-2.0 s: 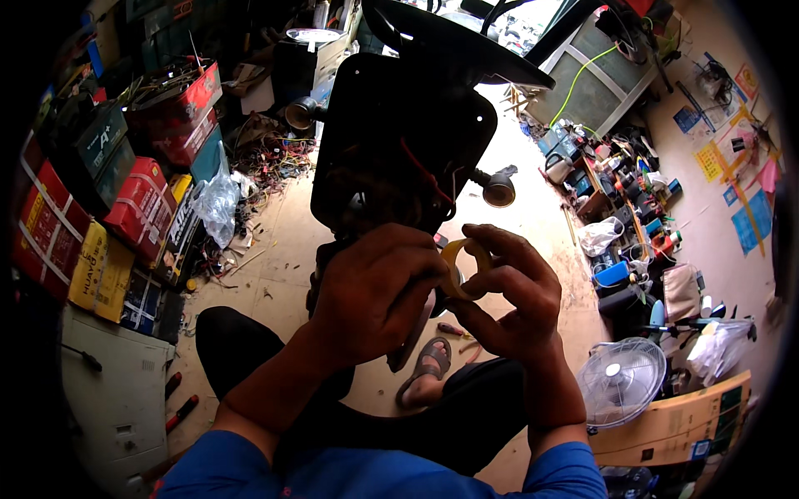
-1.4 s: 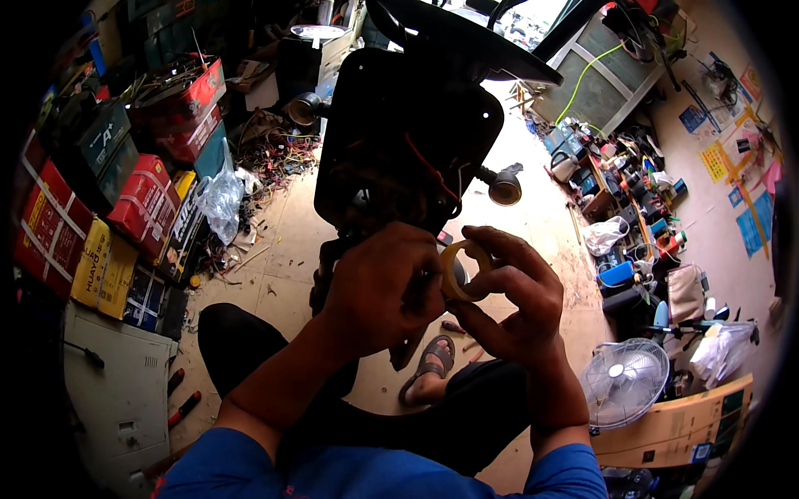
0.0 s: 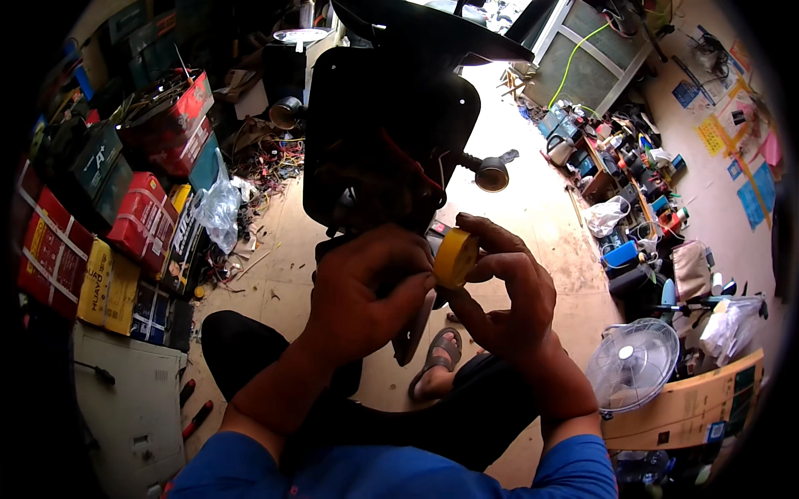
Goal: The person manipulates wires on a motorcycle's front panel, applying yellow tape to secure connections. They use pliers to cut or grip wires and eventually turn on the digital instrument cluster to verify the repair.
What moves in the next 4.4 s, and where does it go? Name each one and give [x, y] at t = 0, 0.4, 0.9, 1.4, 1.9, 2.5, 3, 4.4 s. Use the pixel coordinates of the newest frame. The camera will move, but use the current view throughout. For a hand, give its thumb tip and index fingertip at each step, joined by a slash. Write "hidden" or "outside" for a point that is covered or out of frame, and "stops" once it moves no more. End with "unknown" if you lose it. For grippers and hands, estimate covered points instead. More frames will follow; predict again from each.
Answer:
yellow tape roll: [456, 258] [453, 263] [474, 274] [494, 200] [437, 181] [432, 186] [437, 182] [446, 181]
red and white wire bundle: [428, 182] [428, 182] [428, 182] [428, 179] [408, 175] [416, 173] stops
left hand: [423, 282]/[420, 271] [428, 280]/[425, 271] [409, 267]/[405, 260] [431, 202]/[430, 184] [410, 195]/[417, 182] [407, 193]/[415, 161] [402, 190]/[421, 172] [410, 181]/[433, 172]
right hand: [446, 284]/[479, 263] [445, 295]/[475, 252] [458, 306]/[476, 262] [494, 231]/[516, 206] [442, 210]/[462, 183] [449, 212]/[454, 199] [461, 199]/[453, 180] [460, 192]/[458, 181]

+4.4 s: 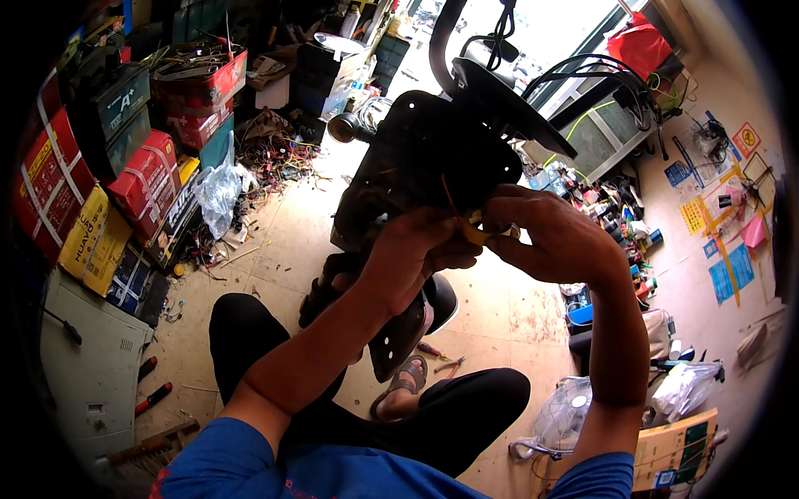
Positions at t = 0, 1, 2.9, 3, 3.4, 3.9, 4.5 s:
yellow tape roll: [484, 231] [484, 225] [484, 218] [484, 216] [479, 224] [475, 226] [452, 227]
red and white wire bundle: [454, 213] [452, 212] [444, 210] [442, 210] [439, 208] [441, 208] [443, 200]
left hand: [447, 222]/[463, 217] [446, 222]/[454, 216] [442, 217]/[455, 223] [434, 213]/[452, 221] [439, 220]/[449, 219] [439, 224]/[441, 220] [437, 220]/[449, 213]
right hand: [494, 241]/[492, 232] [497, 241]/[494, 223] [488, 237]/[507, 218] [488, 238]/[507, 218] [479, 249]/[500, 226] [466, 244]/[475, 206] [441, 246]/[470, 227]

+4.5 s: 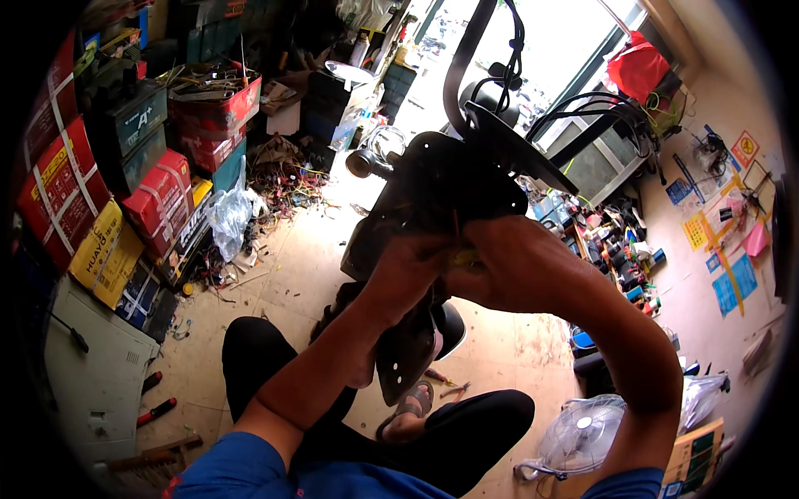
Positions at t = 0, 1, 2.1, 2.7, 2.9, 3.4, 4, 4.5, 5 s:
yellow tape roll: [464, 261] [434, 415] [491, 290] [480, 306] [489, 301] [483, 299] [481, 301] [486, 293] [484, 287]
red and white wire bundle: [456, 235] [453, 244] [455, 247] [449, 254] [446, 253] [445, 255] [440, 251] stops
left hand: [449, 253]/[460, 246] [453, 250]/[459, 257] [451, 277]/[453, 247] [439, 275]/[438, 249] [434, 271]/[434, 254] [433, 264]/[438, 252] [424, 261]/[427, 246] [419, 261]/[426, 247] [414, 252]/[422, 245]
right hand: [455, 278]/[481, 260] [423, 429]/[415, 392] [463, 286]/[464, 272] [449, 306]/[453, 281] [455, 300]/[460, 281] [452, 303]/[463, 273] [450, 306]/[458, 277] [458, 308]/[466, 273] [458, 305]/[476, 257]

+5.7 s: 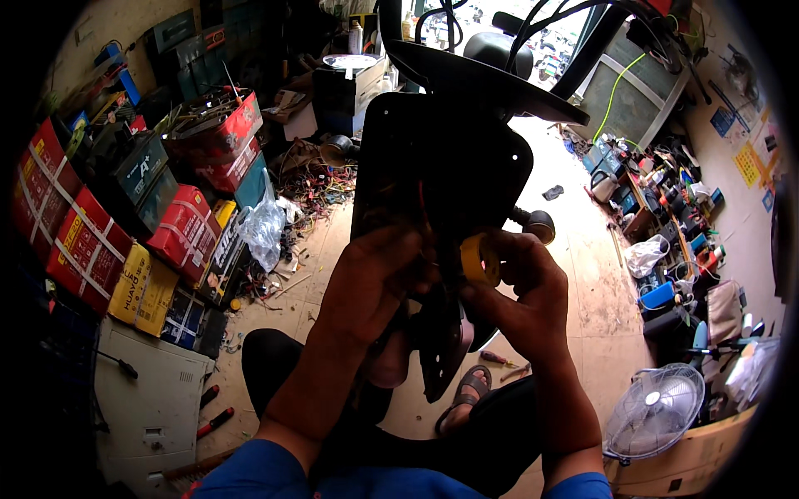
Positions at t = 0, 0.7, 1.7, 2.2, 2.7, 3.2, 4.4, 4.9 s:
yellow tape roll: [481, 259] [503, 268] [506, 315] [375, 343] stops
red and white wire bundle: [428, 230] [435, 233] [457, 235] [457, 235] [457, 235] [467, 227] [446, 238] [444, 235]
left hand: [407, 236]/[429, 234] [421, 249]/[438, 227] [377, 228]/[387, 211] [322, 215]/[335, 198] [360, 230]/[359, 205] [452, 227]/[467, 204] [403, 180]/[395, 180] [431, 225]/[434, 212]
right hand: [466, 289]/[486, 244] [513, 297]/[493, 232] [478, 332]/[501, 286] [371, 360]/[382, 321] [407, 344]/[411, 327] [478, 250]/[481, 237] [475, 257]/[483, 250] [475, 256]/[474, 247]

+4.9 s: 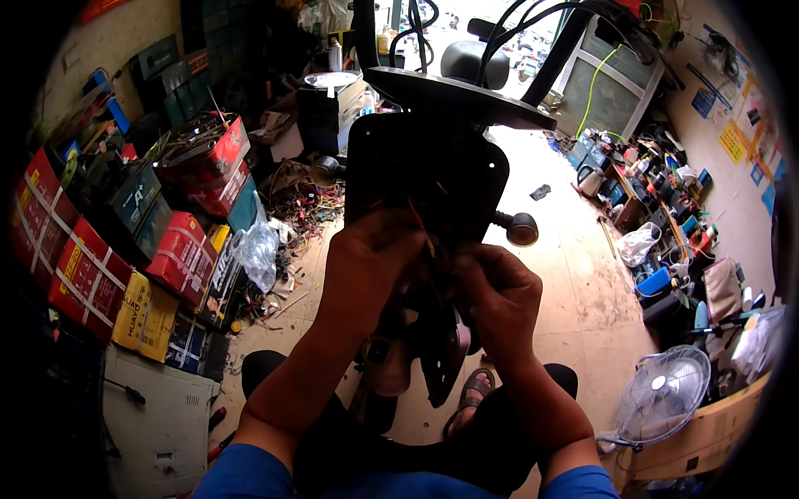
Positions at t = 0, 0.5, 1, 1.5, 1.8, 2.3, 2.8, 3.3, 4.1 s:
left hand: [418, 236]/[420, 224] [421, 237]/[426, 225] [422, 236]/[425, 228] [421, 238]/[426, 224] [423, 238]/[427, 223] [421, 240]/[428, 220] [419, 241]/[426, 228] [428, 249]/[435, 232] [436, 251]/[432, 228]
right hand: [461, 261]/[460, 253] [444, 265]/[444, 257] [443, 261]/[442, 257] [459, 252]/[459, 239] [463, 253]/[469, 232] [462, 261]/[460, 245] [474, 251]/[467, 248] [475, 252]/[466, 247] [462, 263]/[464, 252]

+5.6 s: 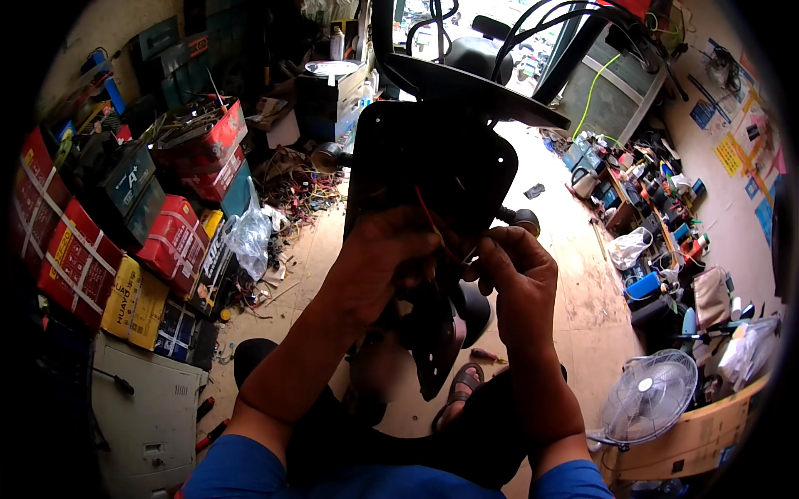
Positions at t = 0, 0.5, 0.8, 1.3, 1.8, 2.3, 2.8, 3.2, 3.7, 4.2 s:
left hand: [431, 237]/[442, 227] [440, 241]/[445, 233] [438, 239]/[443, 234] [441, 241]/[444, 229] [443, 242]/[451, 230] [450, 240]/[456, 232] [449, 241]/[453, 226] [450, 241]/[455, 231] [447, 239]/[452, 230] [425, 232]/[427, 223]
right hand: [485, 243]/[481, 237] [476, 260]/[473, 261] [473, 256]/[474, 251] [473, 243]/[486, 215] [468, 202]/[471, 187] [473, 237]/[471, 229] [472, 242]/[473, 228] [476, 244]/[470, 235] [473, 244]/[471, 237] [476, 237]/[482, 223]

